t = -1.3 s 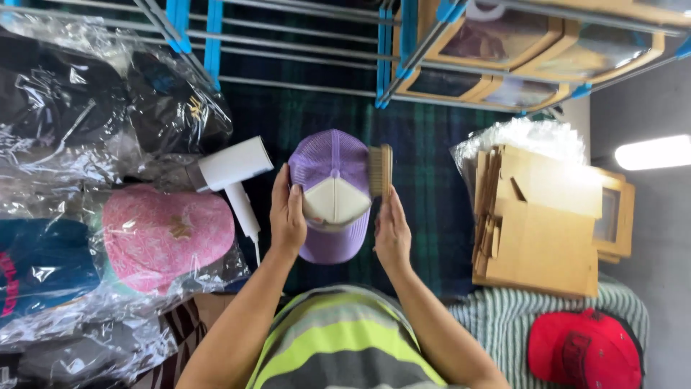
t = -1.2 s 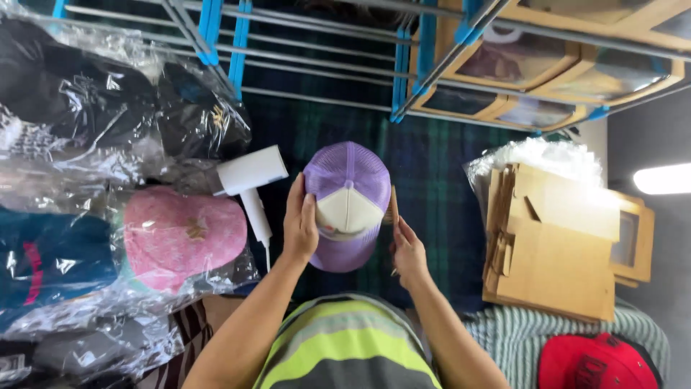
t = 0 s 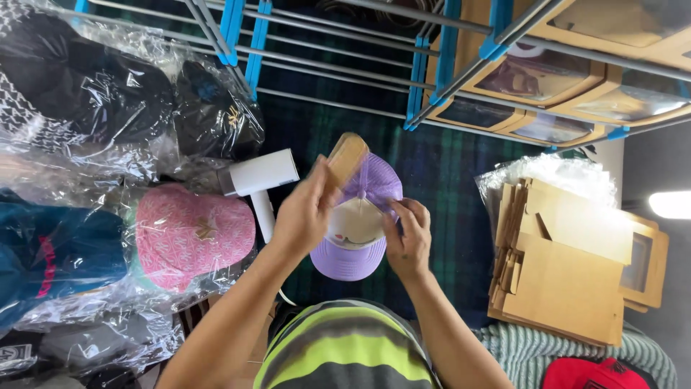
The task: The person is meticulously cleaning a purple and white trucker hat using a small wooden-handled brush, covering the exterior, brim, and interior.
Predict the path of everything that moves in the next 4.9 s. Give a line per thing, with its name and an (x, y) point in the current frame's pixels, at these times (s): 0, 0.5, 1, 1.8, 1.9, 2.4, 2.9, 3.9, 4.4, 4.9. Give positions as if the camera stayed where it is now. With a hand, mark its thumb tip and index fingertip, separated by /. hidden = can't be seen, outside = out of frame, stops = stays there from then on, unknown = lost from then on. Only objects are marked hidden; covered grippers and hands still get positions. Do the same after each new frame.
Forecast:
small wooden-handled brush: (342, 165) (390, 167) (349, 150) (307, 204) (305, 201) (304, 172) (316, 195) (412, 163) (413, 201) (380, 219)
left hand: (333, 193)/(322, 159) (383, 173)/(386, 168) (335, 164)/(333, 152) (302, 221)/(290, 197) (299, 214)/(292, 198) (298, 189)/(293, 175) (331, 218)/(310, 205) (323, 240)/(309, 224) (319, 238)/(312, 231) (318, 235)/(318, 229)
right hand: (386, 216)/(391, 204) (381, 209)/(382, 201) (392, 199)/(395, 194) (386, 195)/(396, 173) (389, 195)/(400, 173) (390, 192)/(404, 173) (330, 254)/(333, 224) (422, 163)/(432, 180) (423, 210)/(421, 232) (391, 247)/(399, 257)

